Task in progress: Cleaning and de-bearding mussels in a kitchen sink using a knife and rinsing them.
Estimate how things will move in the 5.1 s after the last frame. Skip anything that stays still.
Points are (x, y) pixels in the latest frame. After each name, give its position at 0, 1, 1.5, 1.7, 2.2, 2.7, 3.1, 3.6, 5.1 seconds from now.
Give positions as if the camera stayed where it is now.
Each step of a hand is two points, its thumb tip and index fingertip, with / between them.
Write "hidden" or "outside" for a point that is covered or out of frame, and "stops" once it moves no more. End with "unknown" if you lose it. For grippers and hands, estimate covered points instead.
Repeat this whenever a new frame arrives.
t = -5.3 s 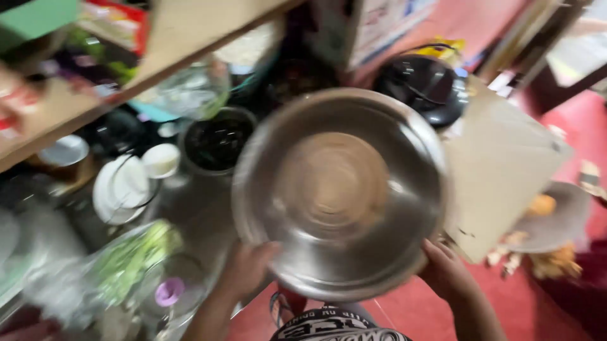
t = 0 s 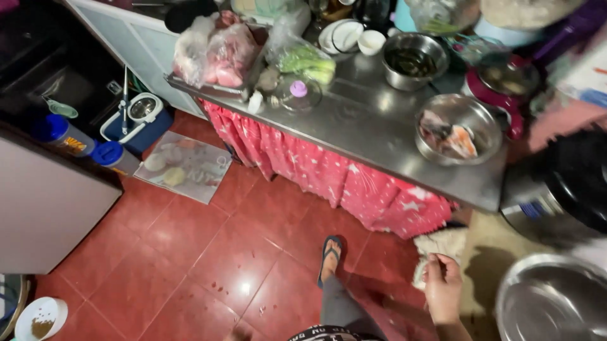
glass lid with purple knob: (299, 92) (295, 76) (329, 97) (358, 129) (374, 159) (389, 167) (376, 141) (367, 117) (363, 130)
crumpled whitish rag: (264, 87) (266, 59) (279, 56) (309, 63) (361, 69) (335, 84) (388, 104) (388, 98) (388, 98)
white oval dish: (340, 36) (340, 36) (340, 36) (340, 36) (340, 36) (340, 36) (340, 36) (340, 36) (324, 26)
left hand: (261, 334)/(251, 329) (271, 81)/(271, 78) (277, 72)/(281, 67) (306, 83)/(316, 79) (367, 86)/(371, 72) (337, 101)/(343, 84) (380, 116)/(397, 102) (323, 44)/(324, 31) (308, 17)/(307, 21)
right hand: (434, 257)/(432, 257) (288, 88)/(290, 77) (330, 106)/(337, 97) (358, 131)/(367, 131) (373, 158)/(382, 157) (389, 162)/(398, 160) (378, 138)/(384, 133) (361, 103)/(376, 93) (354, 42)/(372, 47)

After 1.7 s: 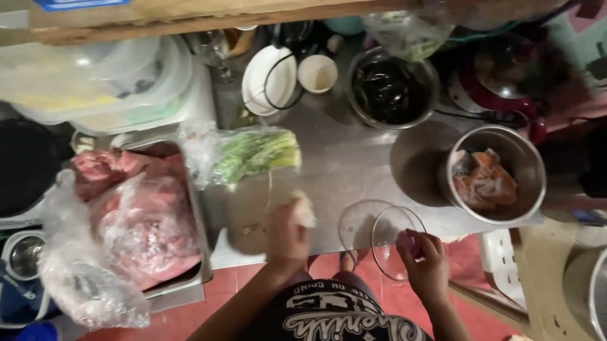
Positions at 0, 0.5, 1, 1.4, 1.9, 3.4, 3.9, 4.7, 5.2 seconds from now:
glass lid with purple knob: (399, 243) (434, 266) (450, 260) (414, 230) (386, 204) (382, 212) (382, 212) hidden hidden
crumpled whitish rag: (301, 210) (333, 129) (321, 176) (392, 163) (389, 155) (389, 155) (389, 155) hidden hidden
white oval dish: (269, 81) (269, 81) (269, 81) (269, 81) (269, 81) (249, 92) (311, 119) outside outside
black power cord: (279, 82) (279, 82) (279, 82) (279, 82) (279, 82) (292, 98) (280, 83) (280, 83) hidden
left hand: (299, 219)/(309, 207) (350, 145)/(343, 122) (336, 197)/(329, 169) (396, 189)/(409, 164) (262, 116)/(248, 90) (224, 97)/(221, 99) (277, 155)/(275, 157) outside outside
right hand: (400, 245)/(407, 234) (437, 270)/(441, 258) (455, 263)/(458, 251) (420, 233)/(421, 220) (376, 196)/(387, 174) (308, 101)/(329, 90) (326, 140)/(327, 133) outside outside/(14, 273)

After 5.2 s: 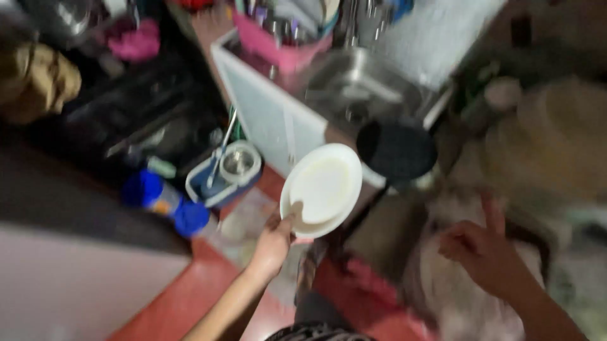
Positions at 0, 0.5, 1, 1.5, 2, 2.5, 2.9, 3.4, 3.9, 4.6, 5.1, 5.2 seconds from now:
white oval dish: (321, 190) (316, 68) (350, 74) (365, 49) (357, 70) (365, 65) (377, 47) (365, 47) (362, 51) (361, 10) (360, 24) (359, 24)
dish sponge: hidden hidden hidden hidden (500, 78) (481, 74) (366, 46) (377, 52) (372, 60) (466, 64) (487, 59) (487, 59)
left hand: (294, 213)/(300, 201) (297, 78)/(290, 84) (330, 73)/(331, 74) (346, 48)/(346, 56) (334, 80)/(340, 72) (340, 75)/(349, 64) (366, 37)/(366, 48) (363, 36)/(365, 46) (355, 40)/(358, 48) (350, 19)/(362, 5) (351, 28)/(360, 13) (349, 28)/(359, 14)
right hand: (446, 247)/(445, 248) (361, 101)/(366, 99) (482, 95)/(500, 90) (503, 84)/(507, 88) (512, 69)/(506, 78) (487, 82)/(480, 78) (359, 60)/(368, 57) (374, 63)/(388, 63) (367, 73)/(381, 71) (472, 65)/(483, 65) (389, 71)/(399, 73) (374, 66)/(385, 67)

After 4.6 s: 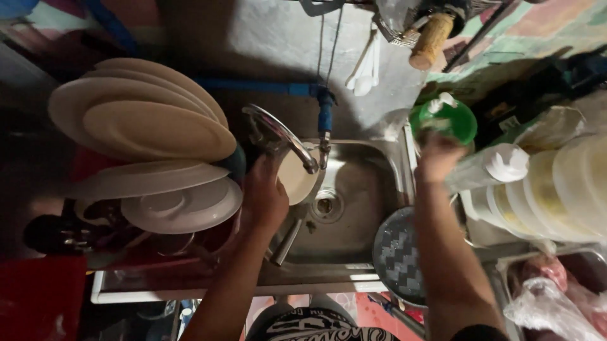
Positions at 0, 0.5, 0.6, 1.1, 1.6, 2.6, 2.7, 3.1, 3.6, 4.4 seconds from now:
white oval dish: (295, 175) (294, 171) (293, 172) (322, 177) (337, 176) (334, 174) (329, 172) (336, 180) (293, 165) (335, 185)
dish sponge: (432, 135) (456, 124) stops
left hand: (277, 177)/(281, 154) (276, 171)/(273, 146) (275, 172)/(272, 148) (298, 179)/(292, 167) (313, 166)/(315, 163) (302, 173)/(303, 160) (301, 173)/(302, 159) (322, 167)/(324, 169) (302, 180)/(285, 161) (305, 173)/(307, 173)
right hand: (430, 125)/(441, 119) (342, 170)/(351, 162) (322, 176)/(332, 166) (297, 175)/(298, 174) (337, 207)/(342, 195) (298, 174)/(316, 167) (301, 195)/(312, 181) (339, 204)/(339, 193) (308, 169)/(308, 173) (312, 210)/(330, 208)

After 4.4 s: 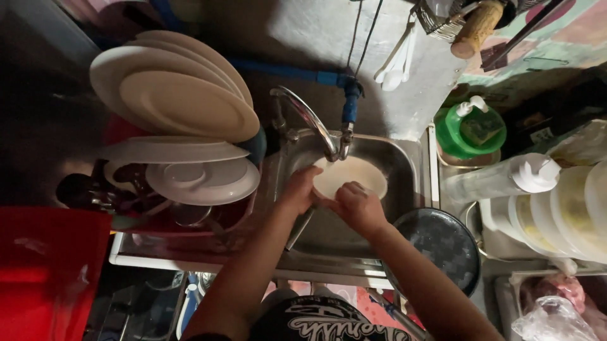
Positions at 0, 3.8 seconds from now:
white oval dish: (349, 180) (211, 135)
steel kitchen knife: (302, 225) (376, 255)
left hand: (322, 163)/(323, 165) (305, 159)/(304, 161)
right hand: (325, 200)/(343, 200) (360, 231)/(362, 241)

